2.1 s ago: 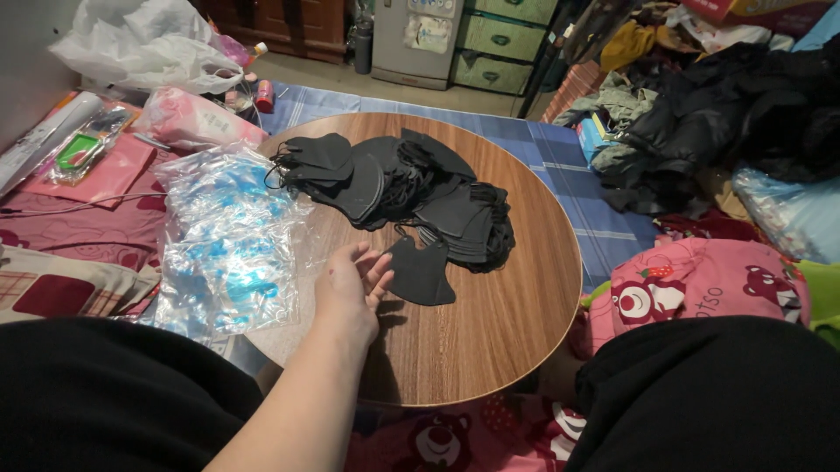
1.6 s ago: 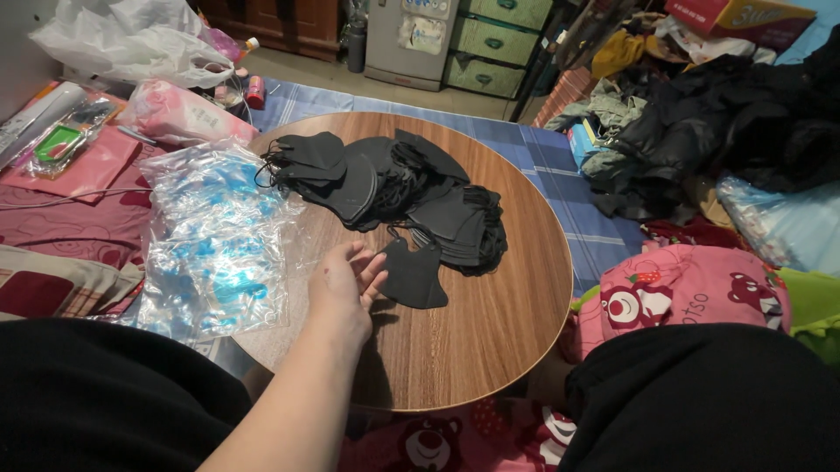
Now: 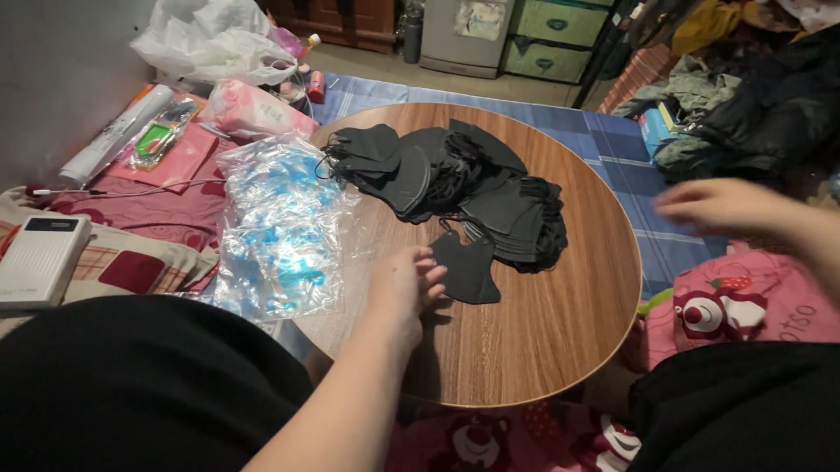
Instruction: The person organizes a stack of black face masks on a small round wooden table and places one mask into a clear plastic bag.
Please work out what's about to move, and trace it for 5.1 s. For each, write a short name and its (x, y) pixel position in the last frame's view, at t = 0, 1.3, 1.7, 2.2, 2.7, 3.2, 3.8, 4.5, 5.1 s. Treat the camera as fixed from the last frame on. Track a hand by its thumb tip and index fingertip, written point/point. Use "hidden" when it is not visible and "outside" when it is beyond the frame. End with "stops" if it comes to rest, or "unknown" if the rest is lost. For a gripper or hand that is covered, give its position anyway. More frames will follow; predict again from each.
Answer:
stack of black face masks: (517, 222) (520, 219) (531, 216) (517, 264) (500, 267) (558, 300) stops
black face mask: hidden hidden hidden hidden (500, 242) (496, 232) (473, 281) (463, 278) (469, 291)
left hand: (419, 253)/(431, 253) (437, 271)/(441, 272) (432, 275)/(440, 275) (425, 273)/(437, 270) (424, 272)/(437, 268) (427, 270)/(442, 268) (475, 227)/(488, 244) (445, 230)/(448, 243) (472, 248)/(470, 257)
right hand: (665, 211)/(657, 208) (524, 268)/(520, 215) (551, 258)/(537, 219) (487, 260)/(511, 245) (496, 251)/(520, 206) (500, 203)/(513, 191) (471, 248)/(474, 249) (505, 233)/(519, 221) (497, 262)/(512, 204)

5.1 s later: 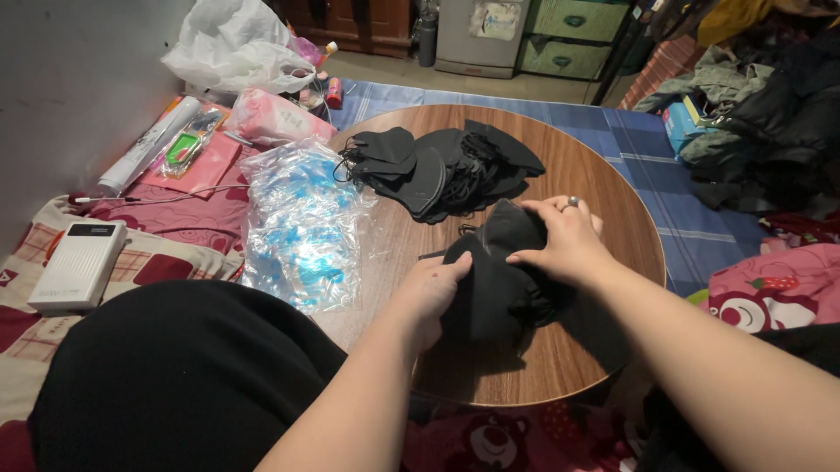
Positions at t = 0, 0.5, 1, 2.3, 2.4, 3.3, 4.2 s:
black face mask: (480, 291) (481, 288) (446, 252) hidden hidden hidden hidden
black face mask: (512, 231) (511, 235) (490, 270) (485, 271) (481, 271) (467, 273) (467, 281)
left hand: (482, 248)/(481, 258) (478, 246)/(476, 256) (465, 232)/(465, 248) (491, 227)/(496, 239) (483, 223)/(487, 233) (458, 234)/(454, 241) (466, 243)/(461, 249)
right hand: (510, 262)/(525, 204) (526, 221)/(533, 210) (488, 228)/(487, 230) (478, 239)/(484, 212) (477, 240)/(477, 232) (501, 275)/(512, 212) (531, 211)/(538, 200)

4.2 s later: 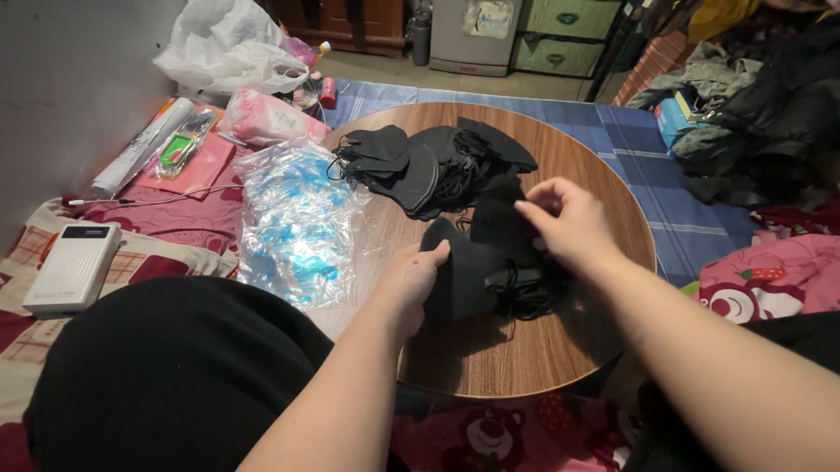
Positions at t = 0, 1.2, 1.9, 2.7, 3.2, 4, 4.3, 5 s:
black face mask: (505, 226) (476, 269) (473, 268) (468, 273) (467, 282) hidden hidden hidden
black face mask: hidden hidden hidden (506, 238) (501, 232) (477, 274) stops
left hand: (457, 238)/(453, 245) (420, 199)/(468, 238) (468, 224)/(472, 231) (449, 237)/(451, 243) (457, 245)/(454, 250) (461, 227)/(473, 237) (414, 195)/(473, 227) (476, 236)/(482, 247)
right hand: (522, 206)/(528, 195) (471, 241)/(475, 231) (469, 242)/(470, 231) (508, 260)/(518, 215) (504, 254)/(516, 217) (471, 250)/(473, 246) (476, 247)/(482, 240) (475, 259)/(486, 245)

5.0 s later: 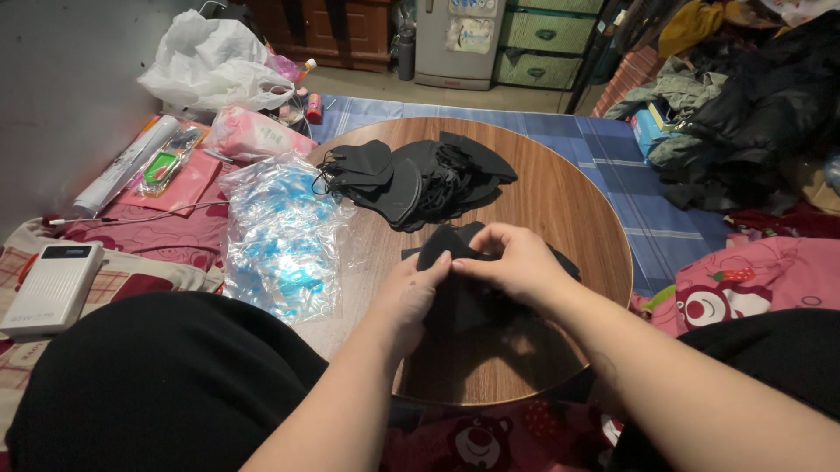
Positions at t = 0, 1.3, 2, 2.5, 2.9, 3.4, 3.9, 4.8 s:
black face mask: (459, 282) (448, 287) (447, 295) hidden hidden hidden hidden hidden
black face mask: hidden (488, 247) (498, 235) (463, 266) (460, 277) (460, 281) (460, 285) (442, 268)
left hand: (455, 246)/(462, 256) (438, 253)/(434, 258) (443, 258)/(439, 264) (445, 244)/(444, 249) (397, 208)/(444, 238) (409, 212)/(450, 244) (460, 237)/(472, 266) (437, 225)/(445, 239)
right hand: (456, 268)/(466, 254) (494, 271)/(503, 224) (490, 215)/(500, 215) (457, 239)/(462, 229) (450, 261)/(459, 251) (441, 269)/(451, 264) (442, 272)/(456, 267) (463, 263)/(469, 246)

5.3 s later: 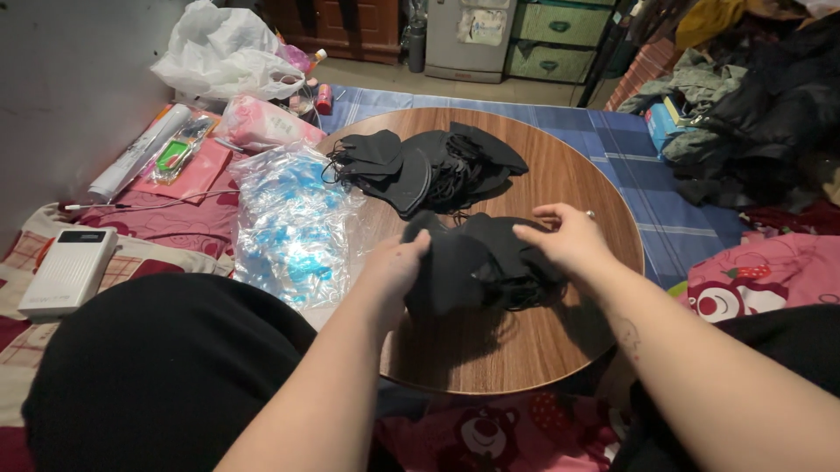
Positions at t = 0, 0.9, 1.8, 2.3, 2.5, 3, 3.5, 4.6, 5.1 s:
black face mask: (505, 240) (496, 230) (502, 225) (493, 224) (471, 260) (466, 266) (467, 269) (442, 254) (445, 260)
left hand: (431, 227)/(427, 239) (444, 240)/(437, 252) (443, 245)/(441, 256) (447, 234)/(448, 245) (467, 222)/(467, 238) (413, 208)/(461, 222) (470, 228)/(467, 237) (430, 213)/(424, 223) (434, 221)/(424, 232)
right hand: (512, 232)/(535, 213) (493, 264)/(513, 219) (536, 198)/(534, 195) (513, 184)/(507, 191) (471, 222)/(472, 222) (467, 229)/(470, 228) (467, 232)/(475, 230) (497, 271)/(517, 223) (502, 227)/(515, 222)

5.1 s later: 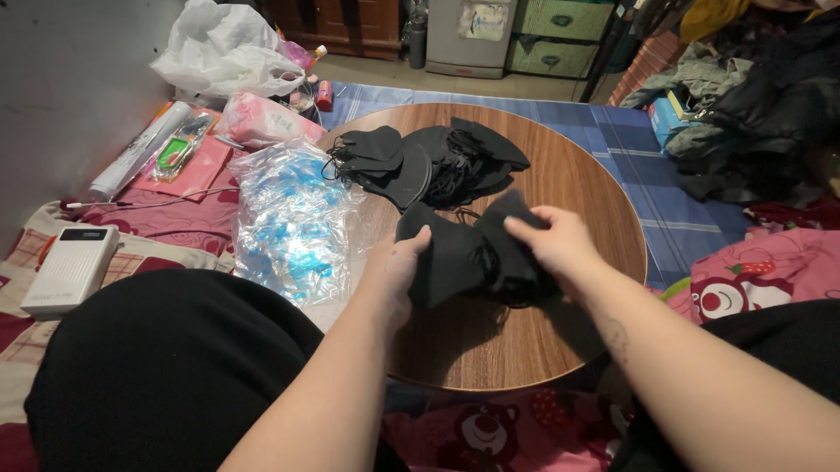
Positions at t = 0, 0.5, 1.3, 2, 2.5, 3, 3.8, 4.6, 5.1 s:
black face mask: (509, 229) (497, 212) (463, 261) (468, 268) (455, 257) (451, 259) (451, 262) (451, 261) hidden
black face mask: hidden hidden hidden hidden hidden (515, 233) (523, 239) (523, 190) (473, 262)
left hand: (434, 218)/(424, 229) (441, 223)/(436, 234) (413, 198)/(459, 226) (459, 226)/(471, 241) (455, 215)/(455, 225) (427, 218)/(428, 227) (432, 227)/(427, 236) (430, 228)/(428, 236) (469, 224)/(470, 235)
right hand: (502, 224)/(516, 218) (508, 182)/(504, 189) (458, 239)/(462, 234) (458, 250)/(467, 241) (474, 231)/(485, 230) (515, 242)/(538, 207) (510, 260)/(575, 219) (537, 168)/(546, 162) (469, 237)/(470, 230)

